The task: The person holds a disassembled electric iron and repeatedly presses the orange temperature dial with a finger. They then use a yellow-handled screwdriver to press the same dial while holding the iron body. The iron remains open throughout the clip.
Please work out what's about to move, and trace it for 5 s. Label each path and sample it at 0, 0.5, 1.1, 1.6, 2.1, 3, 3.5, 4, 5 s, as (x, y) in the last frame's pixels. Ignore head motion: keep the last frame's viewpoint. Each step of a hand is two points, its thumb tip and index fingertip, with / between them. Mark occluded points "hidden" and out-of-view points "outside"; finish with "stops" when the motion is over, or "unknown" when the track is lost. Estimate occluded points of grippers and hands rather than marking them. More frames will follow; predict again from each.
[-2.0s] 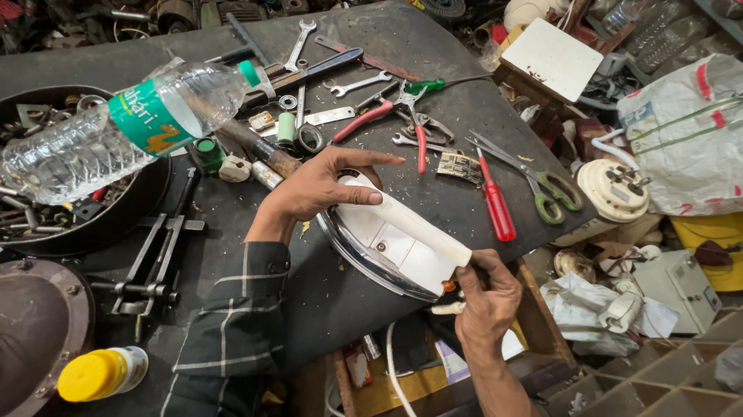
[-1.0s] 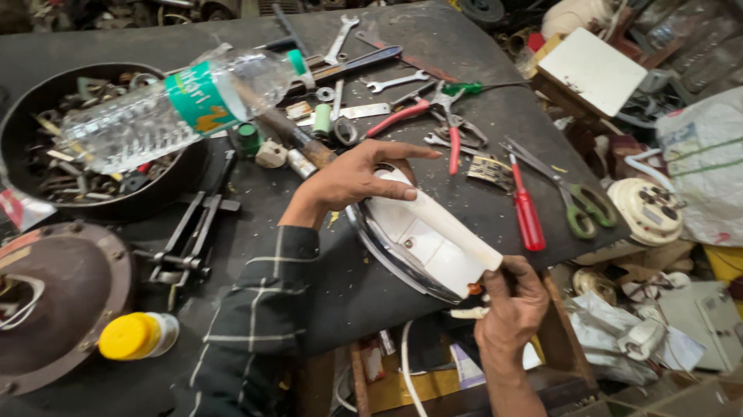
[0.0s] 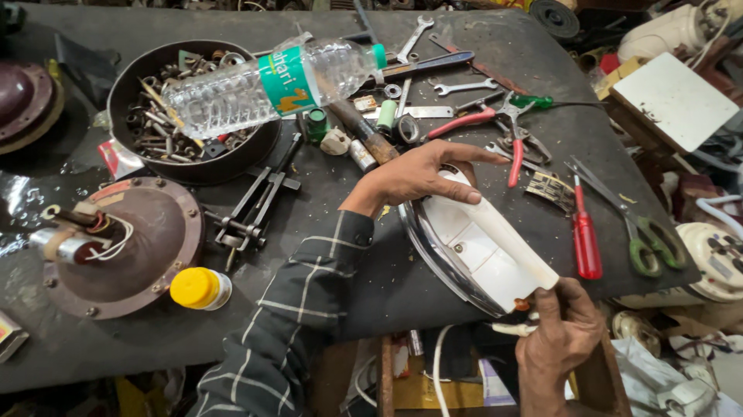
left hand: (477, 207)/(505, 162) (484, 199)/(505, 159) (481, 201)/(504, 162) (475, 144)/(498, 172) (473, 138)/(507, 165) (488, 190)/(515, 156) (488, 189)/(511, 157) (490, 186)/(515, 151) (495, 179)/(518, 144)

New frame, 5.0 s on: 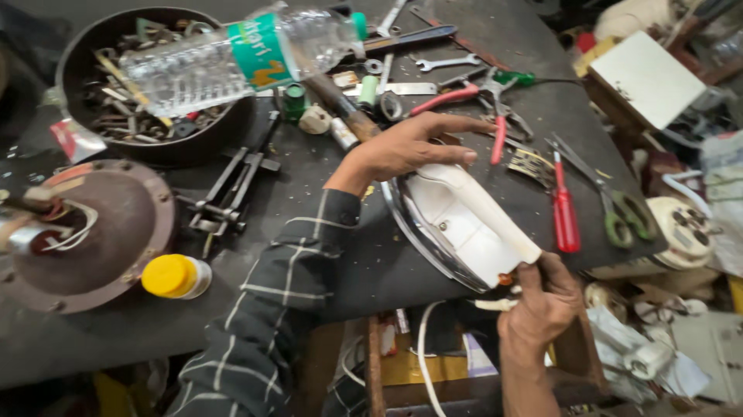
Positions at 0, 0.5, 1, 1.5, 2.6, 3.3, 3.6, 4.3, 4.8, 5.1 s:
left hand: (473, 163)/(496, 127) (467, 140)/(485, 122) (453, 117)/(473, 120) (443, 118)/(458, 126) (438, 120)/(451, 130) (436, 120)/(446, 147) (440, 127)/(452, 152) (455, 127)/(468, 122) (464, 136)/(478, 137) (463, 152)/(478, 134)

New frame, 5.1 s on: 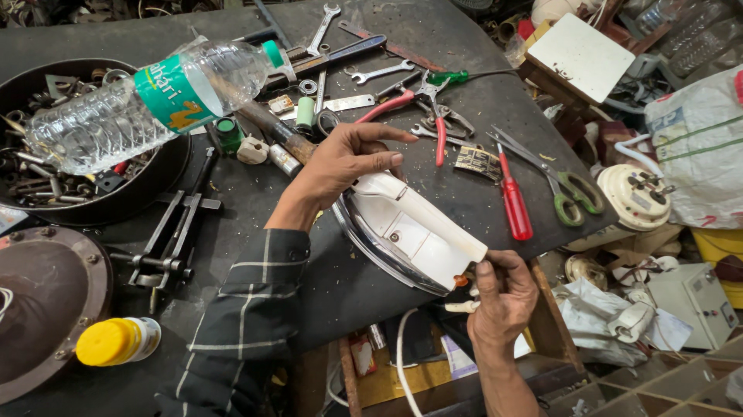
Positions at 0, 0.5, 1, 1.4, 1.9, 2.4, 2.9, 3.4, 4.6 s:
left hand: (399, 161)/(412, 140) (408, 174)/(413, 143) (411, 177)/(423, 145) (414, 170)/(435, 145) (378, 196)/(412, 137) (387, 203)/(415, 136) (387, 204)/(415, 137) (386, 203)/(414, 136) (381, 198)/(396, 161)

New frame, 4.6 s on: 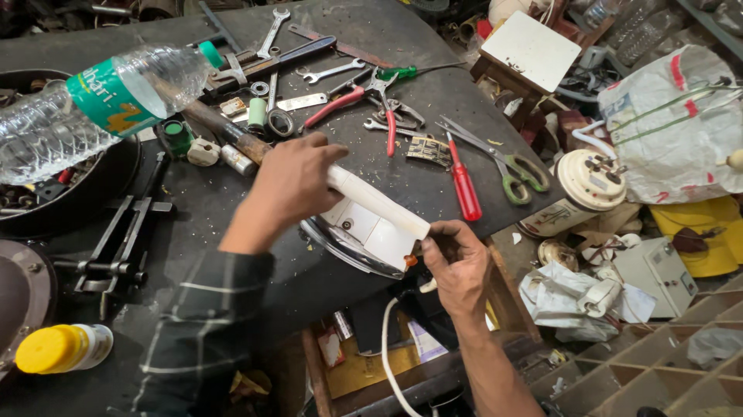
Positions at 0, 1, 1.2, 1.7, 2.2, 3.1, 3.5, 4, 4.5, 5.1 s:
white electric iron: (362, 222) (280, 158) (275, 155) (275, 153) (281, 157) (331, 195) (364, 214) stops
left hand: (333, 188)/(344, 151) (273, 127)/(273, 110) (274, 127)/(274, 112) (274, 125)/(275, 109) (277, 127)/(281, 107) (313, 148)/(314, 125) (334, 177)/(339, 148) (329, 168)/(352, 121) (328, 178)/(343, 120) (326, 186)/(346, 122)
right hand: (426, 241)/(428, 232) (261, 102)/(272, 86) (254, 98)/(264, 86) (248, 103)/(264, 89) (271, 101)/(281, 86) (379, 187)/(388, 173) (417, 223)/(426, 218) (422, 229)/(424, 221) stops

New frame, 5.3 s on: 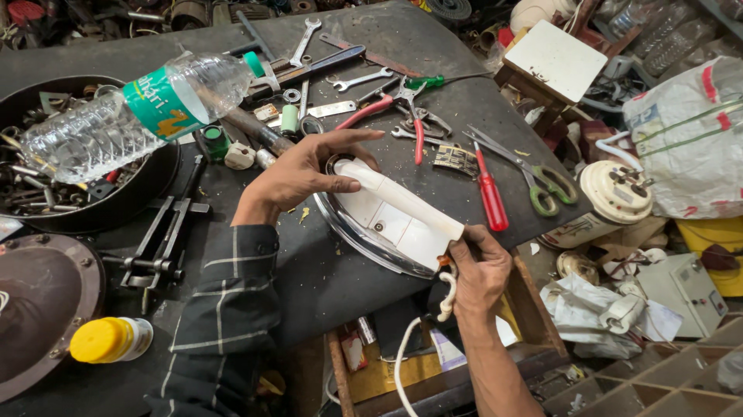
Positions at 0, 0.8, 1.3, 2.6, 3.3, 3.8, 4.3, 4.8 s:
left hand: (361, 193)/(384, 134) (353, 196)/(373, 124) (340, 186)/(360, 116) (350, 182)/(368, 125) (348, 183)/(361, 120) (339, 182)/(342, 121) stops
right hand: (451, 239)/(454, 231) (451, 238)/(457, 227) (452, 238)/(457, 227) (444, 235)/(444, 229) (440, 237)/(441, 232) stops

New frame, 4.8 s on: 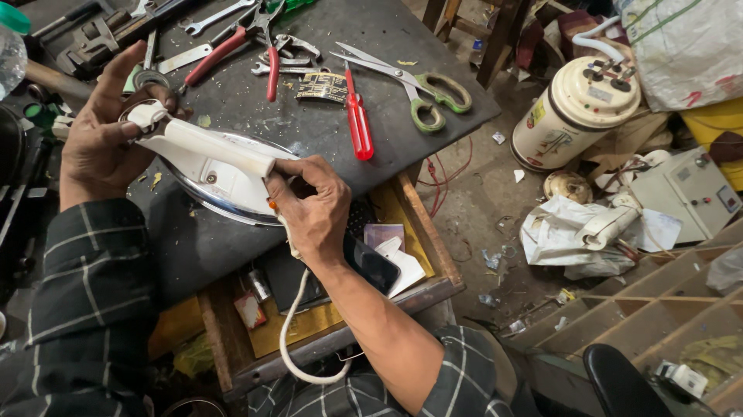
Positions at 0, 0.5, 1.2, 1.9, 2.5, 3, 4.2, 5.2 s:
left hand: (140, 134)/(138, 61) (143, 134)/(138, 57) (146, 133)/(141, 53) (144, 135)/(136, 44) (150, 141)/(156, 37) (155, 142)/(152, 36) (161, 146)/(158, 35) (170, 147)/(156, 33)
right hand: (264, 175)/(271, 169) (263, 175)/(270, 167) (264, 174)/(272, 166) (269, 174)/(276, 165) (279, 174)/(285, 163) (281, 173)/(286, 166) stops

